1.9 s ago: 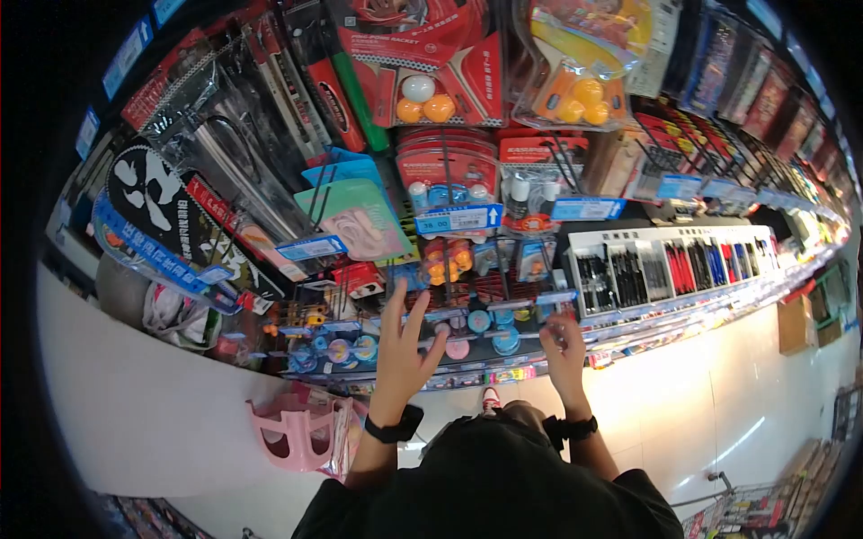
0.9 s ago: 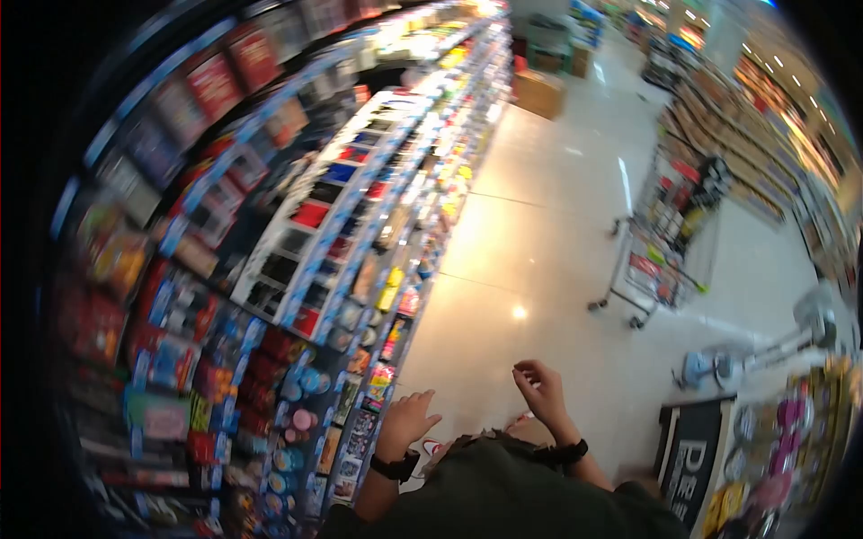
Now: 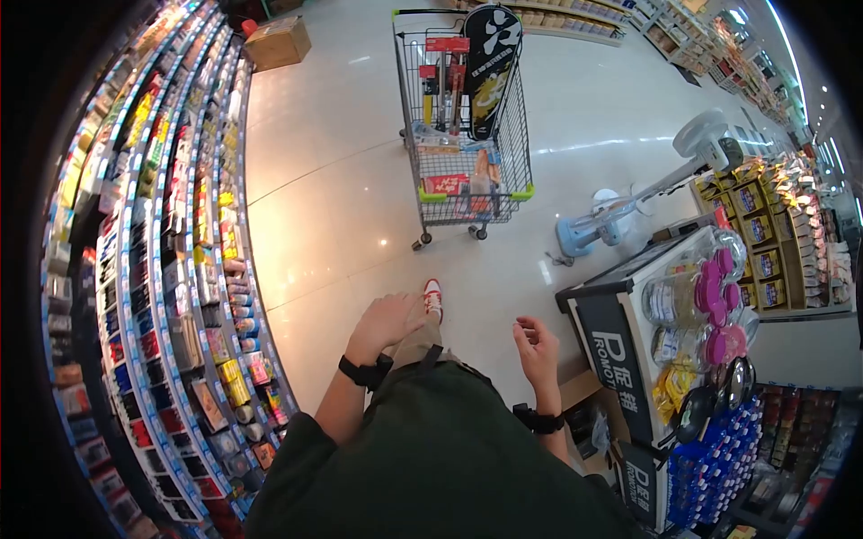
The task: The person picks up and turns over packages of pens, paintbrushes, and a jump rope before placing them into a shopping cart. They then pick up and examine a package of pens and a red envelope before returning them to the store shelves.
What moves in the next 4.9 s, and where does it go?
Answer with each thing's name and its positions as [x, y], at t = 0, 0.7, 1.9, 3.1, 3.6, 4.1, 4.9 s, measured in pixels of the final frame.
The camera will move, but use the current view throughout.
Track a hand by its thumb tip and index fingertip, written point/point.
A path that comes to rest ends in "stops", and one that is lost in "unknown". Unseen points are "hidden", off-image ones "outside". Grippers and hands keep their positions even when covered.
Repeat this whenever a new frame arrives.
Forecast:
red pack of black pens: [477, 201] [477, 201] [447, 176] [339, 446] [307, 489] [277, 524] outside
red envelope pack with gold characters: [446, 186] [446, 186] [442, 157] [308, 325] [276, 436] [245, 484] [229, 507]
left hand: [424, 324]/[418, 295] [431, 167]/[412, 164] [422, 162]/[405, 157] [343, 466]/[331, 457] [312, 505]/[303, 497] [275, 531]/[270, 531] outside
right hand: [518, 326]/[520, 319] [474, 149]/[476, 143] [459, 153]/[457, 150] [318, 317]/[314, 324] [271, 435]/[272, 434] [245, 490]/[238, 484] [226, 510]/[223, 505]

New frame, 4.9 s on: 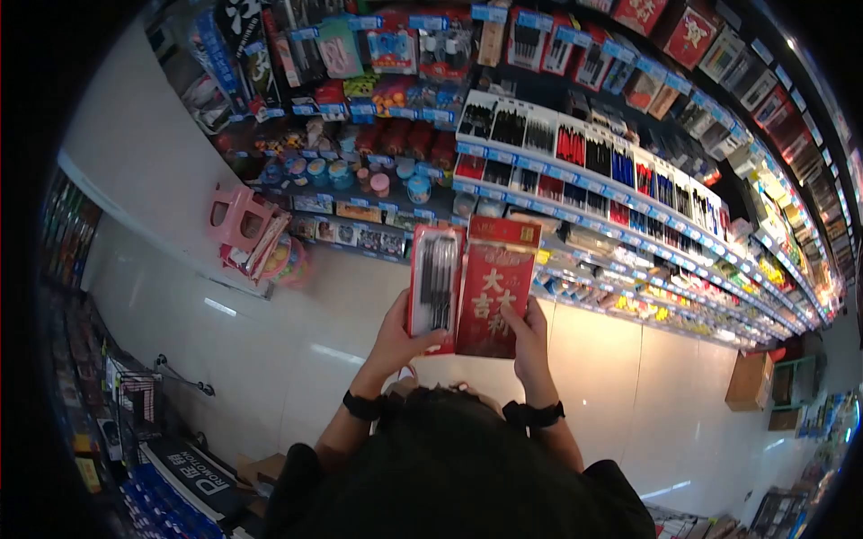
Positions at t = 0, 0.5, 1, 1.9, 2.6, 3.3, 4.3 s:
red pack of black pens: [437, 287] [434, 256] [396, 279] [444, 318] [580, 290] [597, 197] [611, 81]
red envelope pack with gold characters: [496, 288] [509, 276] [500, 276] [480, 283] [493, 254] [538, 191] [622, 94]
left hand: [446, 332]/[431, 287] [411, 287]/[411, 267] [383, 250]/[381, 240] [453, 273]/[461, 270] [471, 233]/[475, 233] [531, 156]/[541, 174] [619, 72]/[614, 60]
right hand: [507, 306]/[508, 294] [514, 295]/[519, 283] [506, 295]/[510, 286] [485, 309]/[492, 295] [589, 295]/[583, 290] [599, 203]/[609, 204] [603, 87]/[616, 78]

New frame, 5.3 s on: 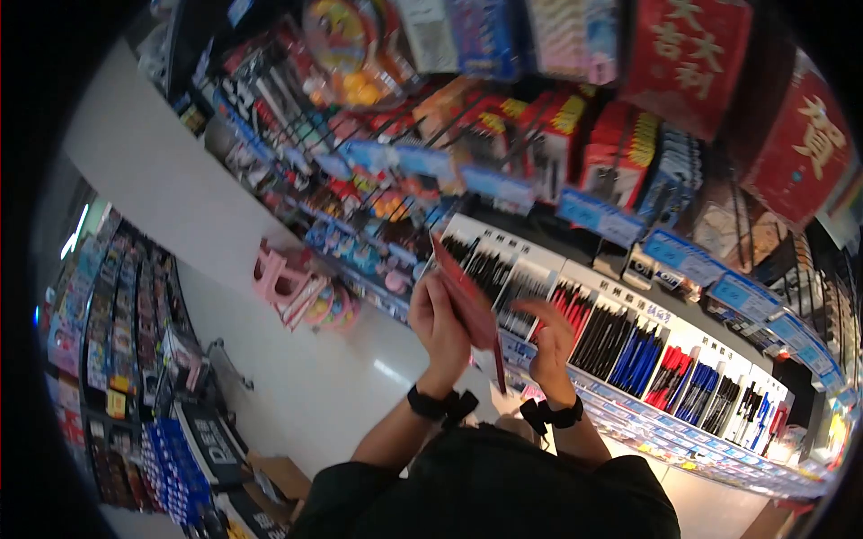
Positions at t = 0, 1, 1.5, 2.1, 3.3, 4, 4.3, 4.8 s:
red envelope pack with gold characters: [468, 303] [296, 295] [263, 260] [287, 269] [355, 509] [747, 168] [739, 83] [730, 58]
left hand: [431, 282]/[444, 272] [297, 382]/[289, 373] [267, 300]/[270, 297] [276, 290]/[281, 292] [328, 481]/[348, 471] unknown
right hand: [534, 332]/[522, 302] [310, 311]/[312, 308] [277, 266]/[278, 267] [294, 285]/[299, 283] outside/[376, 517] unknown

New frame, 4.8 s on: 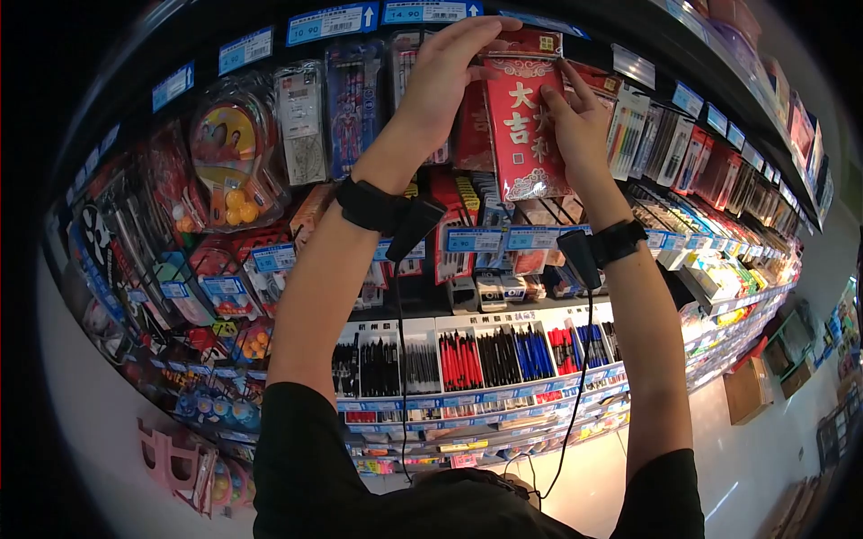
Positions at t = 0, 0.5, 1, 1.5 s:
left hand: [490, 27]/[516, 26] [498, 27]/[522, 23] [511, 37]/[533, 32] [517, 47]/[539, 41]

